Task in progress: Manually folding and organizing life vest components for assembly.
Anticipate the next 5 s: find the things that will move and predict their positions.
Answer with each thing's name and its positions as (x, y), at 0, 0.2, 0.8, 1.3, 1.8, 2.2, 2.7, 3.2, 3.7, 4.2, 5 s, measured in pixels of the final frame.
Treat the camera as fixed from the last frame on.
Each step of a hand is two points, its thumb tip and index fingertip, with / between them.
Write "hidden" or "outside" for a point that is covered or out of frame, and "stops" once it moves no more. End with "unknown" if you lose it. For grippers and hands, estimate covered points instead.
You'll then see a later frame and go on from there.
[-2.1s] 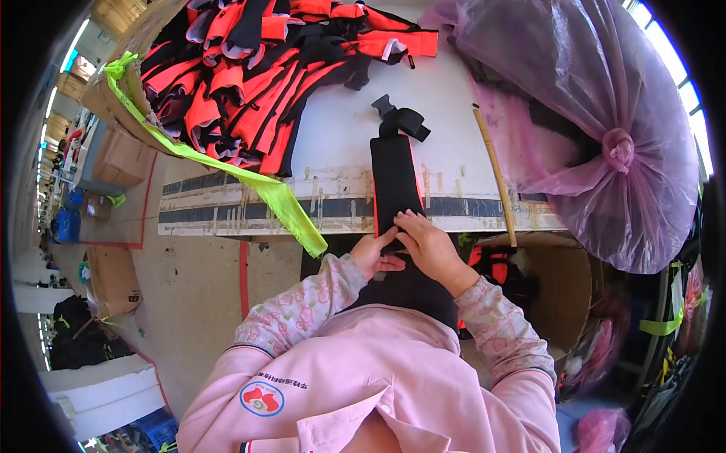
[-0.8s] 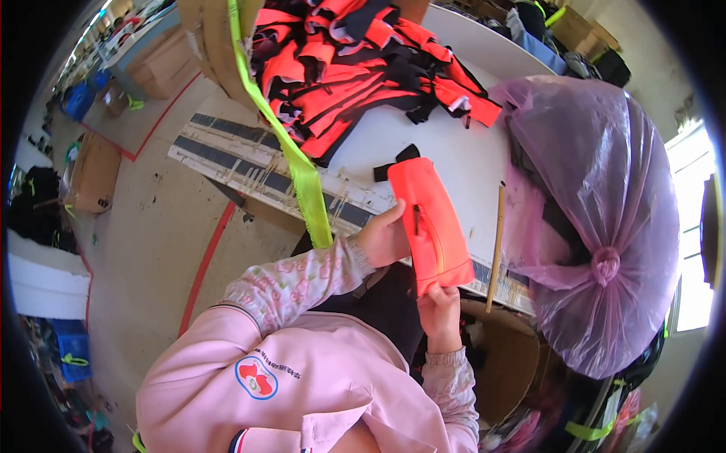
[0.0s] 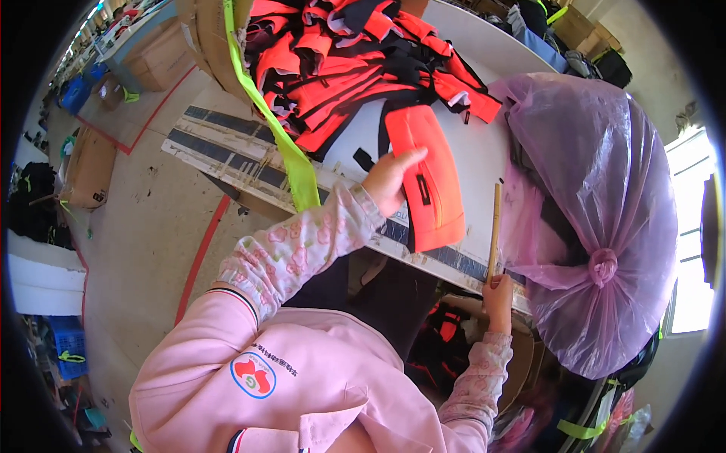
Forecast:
orange and black zip pouch with strap: (424, 178) (420, 167) (414, 161) (412, 171) (432, 213) (439, 219) (491, 345) hidden hidden hidden hidden
wooden stick: (495, 238) (496, 238) (440, 268) (434, 264) (432, 283) (434, 292) (590, 319) (483, 228) (491, 229) stops
orange and black zip pouch with strap: hidden hidden hidden hidden hidden hidden hidden hidden (432, 168) (430, 227) (399, 220)
orange and black zip pouch with strap: hidden hidden hidden hidden hidden hidden hidden hidden (382, 134) (393, 154) (393, 154)
left hand: (422, 151)/(430, 151) (408, 133)/(416, 132) (396, 125)/(406, 126) (410, 146)/(415, 145) (441, 201)/(442, 194) (447, 202)/(446, 193) (454, 347)/(462, 334) (328, 110)/(323, 85) (414, 171)/(414, 168) (410, 247)/(418, 240) (373, 248)/(384, 261)
right hand: (489, 286)/(495, 281) (487, 288)/(492, 283) (457, 325)/(447, 335) (459, 314)/(455, 324) (430, 286)/(425, 300) (437, 302)/(428, 317) (555, 366)/(539, 368) (499, 279)/(506, 273) (449, 259)/(469, 237) (442, 280)/(452, 242) (396, 266)/(415, 247)

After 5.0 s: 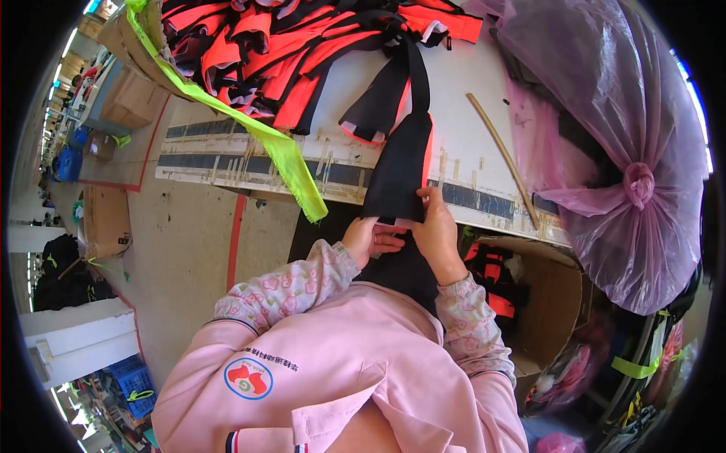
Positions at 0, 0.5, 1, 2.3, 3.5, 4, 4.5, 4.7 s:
wooden stick: (506, 159) (506, 159) (506, 159) (450, 254) (423, 240) stops
orange and black zip pouch with strap: (400, 170) (400, 171) (397, 169) (409, 172) (409, 173) (420, 172) (427, 177) (425, 175)
left hand: (381, 207)/(397, 218) (390, 208)/(399, 212) (390, 210)/(398, 211) (406, 217)/(419, 216) (416, 217)/(428, 226) (417, 219)/(426, 223) (421, 224)/(430, 225) (421, 221)/(432, 225)
right hand: (411, 220)/(425, 195) (406, 226)/(423, 198) (412, 222)/(423, 192) (491, 313)/(484, 315) (429, 268)/(421, 278) (423, 280)/(412, 287) (420, 258)/(410, 264) (421, 273)/(410, 278)

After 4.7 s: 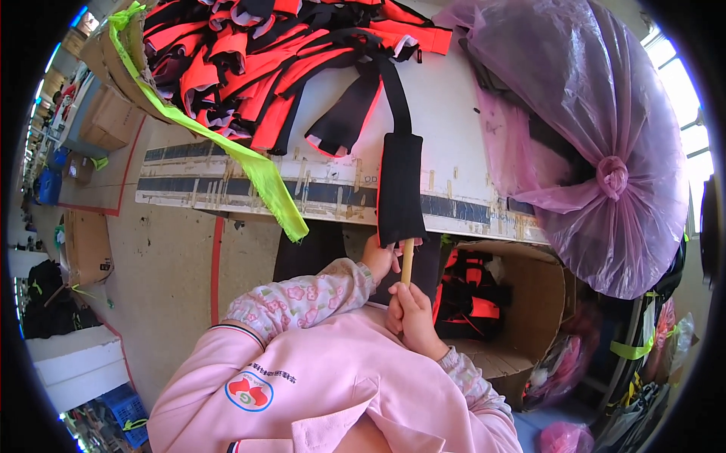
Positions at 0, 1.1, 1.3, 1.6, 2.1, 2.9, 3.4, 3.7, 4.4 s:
wooden stick: (407, 251) (410, 282) (411, 274) (406, 242) (484, 200) (481, 176) stops
orange and black zip pouch with strap: (400, 188) (393, 186) (395, 187) (396, 186) (376, 145) (386, 166) (385, 166) (387, 161) (391, 156)
dark grey foam pad: hidden hidden hidden hidden hidden hidden (504, 97) (515, 134) (509, 129)
bunch of dark grey foam pads: hidden hidden hidden hidden hidden (509, 107) (514, 113) (521, 132) (510, 133)
left hand: (400, 233)/(410, 236) (393, 230)/(403, 237) (392, 230)/(404, 239) (396, 231)/(407, 241) (378, 185)/(391, 194) (380, 211)/(388, 218) (381, 212)/(388, 218) (383, 203)/(391, 210) (391, 191)/(403, 201)
right hand: (404, 283)/(393, 289) (427, 331)/(428, 338) (421, 321)/(421, 329) (406, 256)/(400, 266) (487, 260)/(486, 259) (495, 92)/(491, 72) (516, 104)/(511, 86) (528, 184)/(523, 165) (523, 147)/(528, 135)

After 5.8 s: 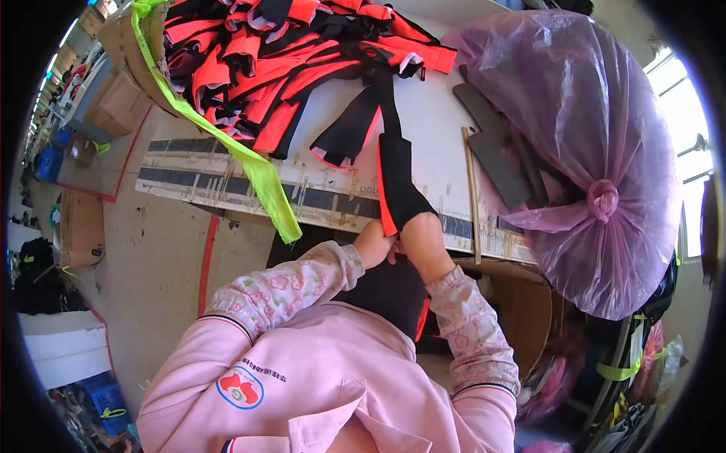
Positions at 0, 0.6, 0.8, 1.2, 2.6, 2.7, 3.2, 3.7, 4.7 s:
orange and black zip pouch with strap: (399, 183) (388, 190) (385, 189) (384, 183) (380, 190) (375, 191) (380, 195) (371, 193) (413, 201)
left hand: (399, 233)/(407, 237) (387, 241)/(393, 243) (387, 242)/(391, 254) (382, 239)/(385, 251) (371, 229)/(378, 231) (372, 232)/(378, 235) (349, 232)/(365, 234) (366, 245)/(369, 249) (390, 230)/(398, 251)
right hand: (404, 244)/(409, 241) (377, 244)/(378, 236) (375, 259)/(375, 265) (367, 256)/(369, 267) (397, 244)/(393, 217) (395, 240)/(391, 212) (382, 255)/(374, 234) (354, 228)/(373, 192) (429, 250)/(428, 242)

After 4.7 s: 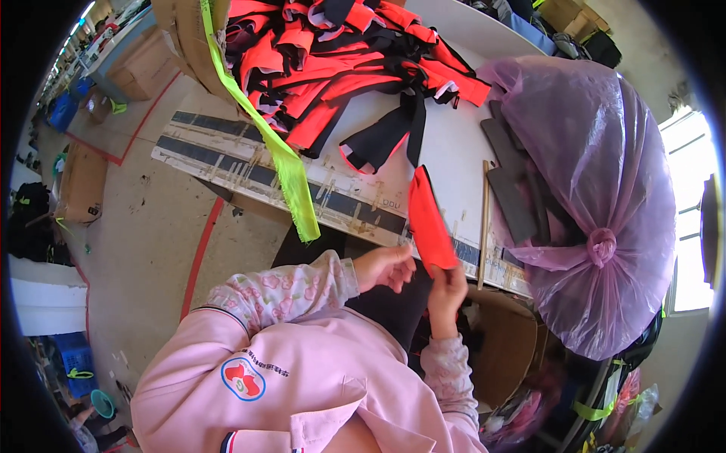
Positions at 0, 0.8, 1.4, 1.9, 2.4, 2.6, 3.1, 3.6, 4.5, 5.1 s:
wooden stick: (485, 223) (485, 223) (489, 219) (468, 286) (459, 284) (451, 291) (435, 290) (443, 289) (428, 290) (439, 299)
orange and black zip pouch with strap: (431, 221) (434, 247) (410, 242) (408, 196) (401, 194) (406, 206) (430, 220) (437, 217) (434, 214) (422, 234)
left hand: (407, 245)/(409, 266) (423, 198)/(440, 192) (407, 193)/(422, 192) (367, 128)/(385, 127) (358, 124)/(378, 123) (378, 139)/(396, 139) (415, 183)/(418, 171) (419, 179)/(423, 170) (425, 177)/(427, 166) (430, 197)/(432, 189)
right hand: (438, 270)/(439, 261) (438, 295)/(444, 285) (483, 269)/(491, 264) (483, 335)/(475, 343) (476, 333)/(468, 341) (467, 327)/(459, 334) (436, 297)/(428, 304) (446, 292)/(437, 301) (430, 291)/(419, 303) (444, 298)/(439, 306)

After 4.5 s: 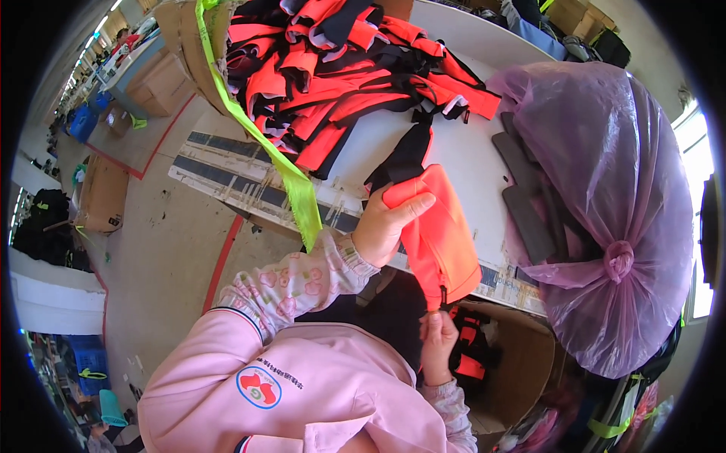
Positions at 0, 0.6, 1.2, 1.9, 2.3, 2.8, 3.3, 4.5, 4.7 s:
wooden stick: (436, 310) (447, 319) (561, 335) (491, 227) stops
orange and black zip pouch with strap: (436, 236) (424, 256) (472, 257) hidden hidden hidden hidden hidden hidden
orange and black zip pouch with strap: (406, 153) (406, 153) (406, 153) (404, 175) (411, 233) (401, 234) (413, 238) stops
left hand: (425, 198)/(427, 186) (432, 218)/(435, 209) (482, 271)/(485, 261) (384, 206)/(379, 199) (394, 277)/(396, 266) (391, 276)/(397, 278) (399, 276)/(407, 274) stops
right hand: (438, 312)/(427, 323) (453, 318)/(448, 326) (542, 379)/(526, 386) (499, 276)/(512, 265) (421, 272)/(433, 236) (409, 278)/(425, 249) (413, 290)/(431, 262) (398, 231)/(424, 203) (406, 231)/(427, 205)

